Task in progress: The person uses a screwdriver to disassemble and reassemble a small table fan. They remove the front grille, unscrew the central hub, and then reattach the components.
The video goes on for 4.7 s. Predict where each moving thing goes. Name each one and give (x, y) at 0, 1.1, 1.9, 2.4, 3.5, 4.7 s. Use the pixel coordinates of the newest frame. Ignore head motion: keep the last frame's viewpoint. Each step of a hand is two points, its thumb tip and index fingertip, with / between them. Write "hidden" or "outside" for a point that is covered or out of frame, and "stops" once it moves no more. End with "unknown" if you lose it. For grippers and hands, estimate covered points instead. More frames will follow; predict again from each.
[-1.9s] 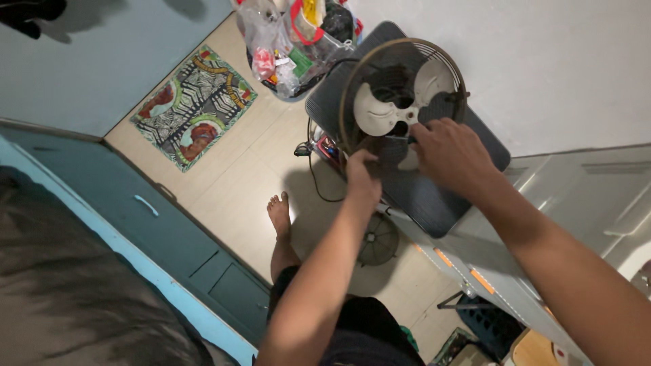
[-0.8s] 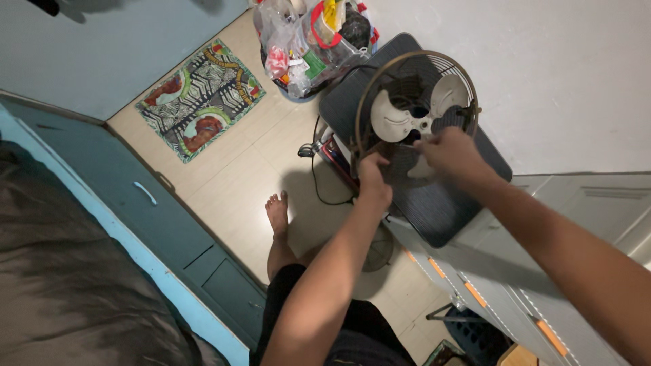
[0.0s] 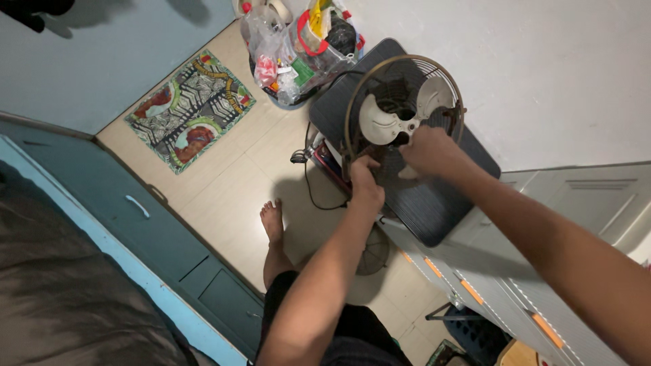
small metal table fan: (405, 120) (406, 121) (404, 118) (396, 110) (429, 132) (429, 132)
black-handled screwdriver: hidden hidden hidden (404, 144) outside outside
left hand: (375, 161)/(375, 156) (377, 161)/(376, 159) (375, 161)/(375, 155) (368, 157)/(377, 167) outside outside
right hand: (399, 149)/(418, 151) (408, 164)/(412, 165) (402, 148)/(413, 146) (407, 147)/(417, 147) outside outside

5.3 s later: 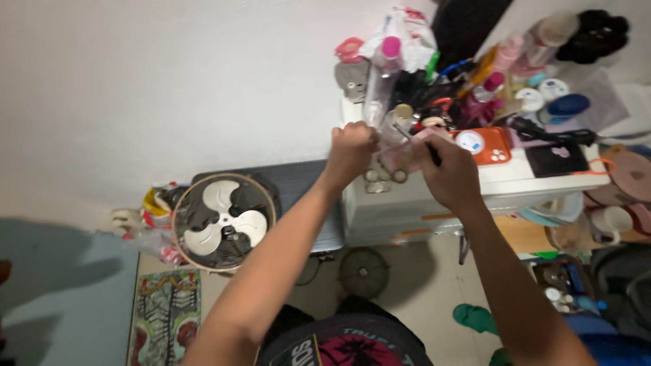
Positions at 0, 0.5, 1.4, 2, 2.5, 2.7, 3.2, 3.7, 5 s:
small metal table fan: (225, 222) (225, 222) (225, 222) (225, 222) (225, 222) (225, 222) (254, 229) (247, 230) (221, 217)
black-handled screwdriver: (420, 144) (424, 146) (388, 162) (267, 195) (209, 200) (198, 192) (276, 218) (279, 222) (242, 184)
left hand: (376, 146)/(375, 140) (361, 166)/(361, 161) (334, 152)/(339, 146) (227, 195)/(232, 186) (153, 200)/(161, 195) (173, 195)/(167, 170) (212, 219)/(215, 216) (197, 221)/(198, 216) (214, 237)/(181, 216)
right hand: (416, 141)/(420, 147) (419, 144)/(423, 155) (382, 165)/(383, 164) (260, 202)/(270, 188) (204, 205)/(215, 209) (189, 197)/(200, 193) (262, 225)/(285, 235) (270, 225)/(288, 222) (229, 199)/(245, 203)

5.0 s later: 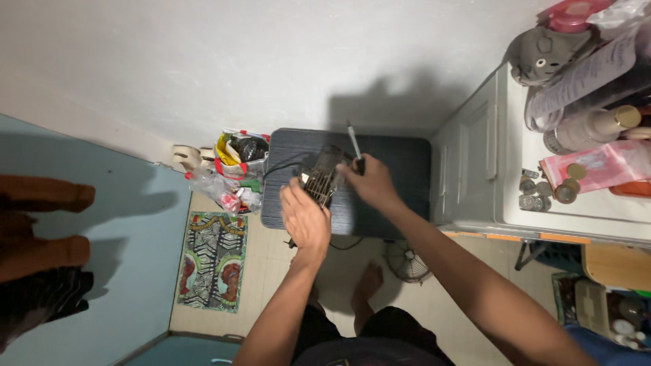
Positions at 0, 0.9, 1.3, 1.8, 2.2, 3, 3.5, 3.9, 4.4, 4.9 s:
small metal table fan: (322, 183) (312, 200) (311, 198) (331, 188) (332, 191) (344, 200) (342, 207) stops
black-handled screwdriver: (357, 153) (350, 148) (355, 148) (388, 161) (397, 173) (389, 198) (371, 208) (365, 203) stops
left hand: (318, 206)/(293, 178) (290, 177)/(300, 193) (291, 171)/(305, 180) (325, 180)/(305, 177) (354, 191)/(323, 180) (342, 201)/(347, 178) (328, 220)/(359, 182) (331, 221)/(351, 179) (334, 225)/(356, 194) (331, 225)/(359, 191)
right hand: (340, 167)/(356, 174) (333, 170)/(334, 169) (335, 168)/(343, 161) (371, 177)/(378, 170) (386, 183)/(390, 184) (390, 204)/(393, 199) (369, 211)/(376, 211) (364, 208)/(370, 208) stops

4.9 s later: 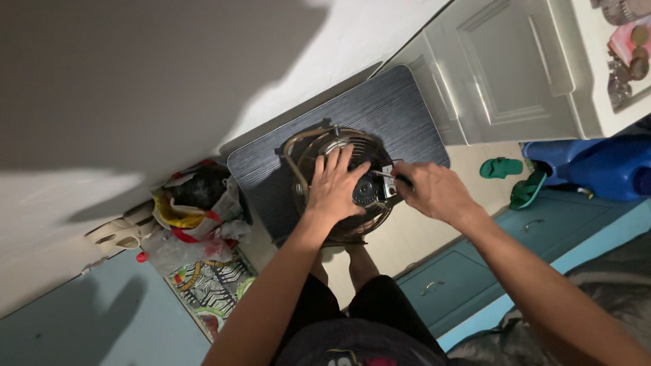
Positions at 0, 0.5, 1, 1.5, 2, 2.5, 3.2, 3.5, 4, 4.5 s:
black-handled screwdriver: (394, 177) (390, 174) (377, 169) (373, 168) (374, 165) (380, 166) (393, 196) stops
left hand: (360, 215)/(367, 164) (360, 216)/(365, 168) (364, 213)/(365, 170) (363, 209)/(365, 166) (361, 209)/(367, 167) (364, 212)/(368, 168) (358, 229)/(377, 192) (361, 229)/(379, 191) (355, 214)/(378, 190) (349, 197)/(379, 189)
right hand: (397, 183)/(397, 175) (398, 183)/(396, 173) (380, 170)/(387, 175) (385, 180)/(385, 174) (380, 167)/(382, 167) (381, 164)/(384, 161) (396, 199)/(395, 195) (395, 198)/(394, 193) (395, 201)/(392, 197) (397, 203)/(394, 197)

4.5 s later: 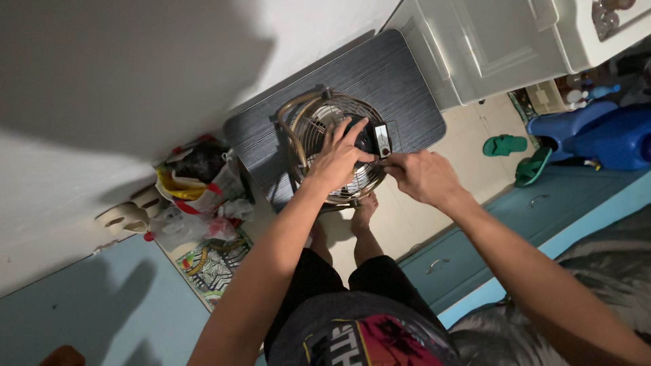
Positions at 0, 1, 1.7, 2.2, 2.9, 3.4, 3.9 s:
left hand: (343, 167)/(373, 158) (347, 168)/(378, 134) (345, 167)/(375, 126) (347, 168)/(373, 124) (354, 170)/(368, 133) (353, 171)/(365, 131) (324, 159)/(331, 116)
right hand: (389, 170)/(387, 165) (390, 167)/(387, 165) (399, 174)/(392, 171) (395, 176)/(392, 169) (382, 171)/(382, 165) (380, 158)/(386, 166) (383, 168)/(389, 161)

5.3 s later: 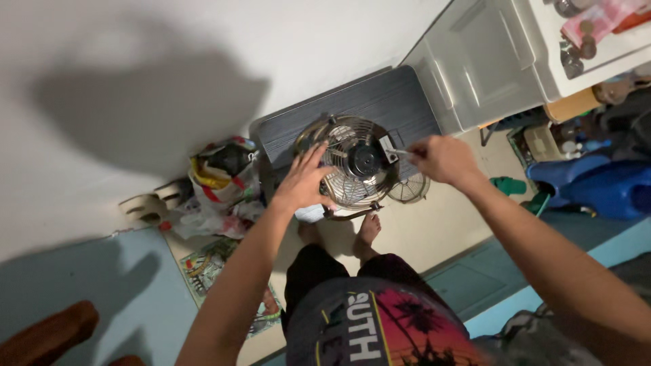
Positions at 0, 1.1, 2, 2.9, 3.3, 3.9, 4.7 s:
small metal table fan: (348, 164) (359, 138) (345, 128) (343, 128) stops
black-handled screwdriver: (407, 153) (422, 141) (375, 136) (366, 136) (358, 136) (356, 139) (360, 118)
left hand: (332, 211)/(336, 170) (345, 174)/(330, 127) (357, 153)/(346, 145) (355, 152)/(349, 147) (356, 145)/(346, 144) (341, 145)/(340, 143) (355, 140)/(332, 122)
right hand: (410, 160)/(411, 151) (429, 149)/(422, 138) (381, 140)/(376, 132) (375, 142)/(371, 135) (357, 135)/(366, 138) (368, 144)/(369, 135) (360, 120)/(364, 113)

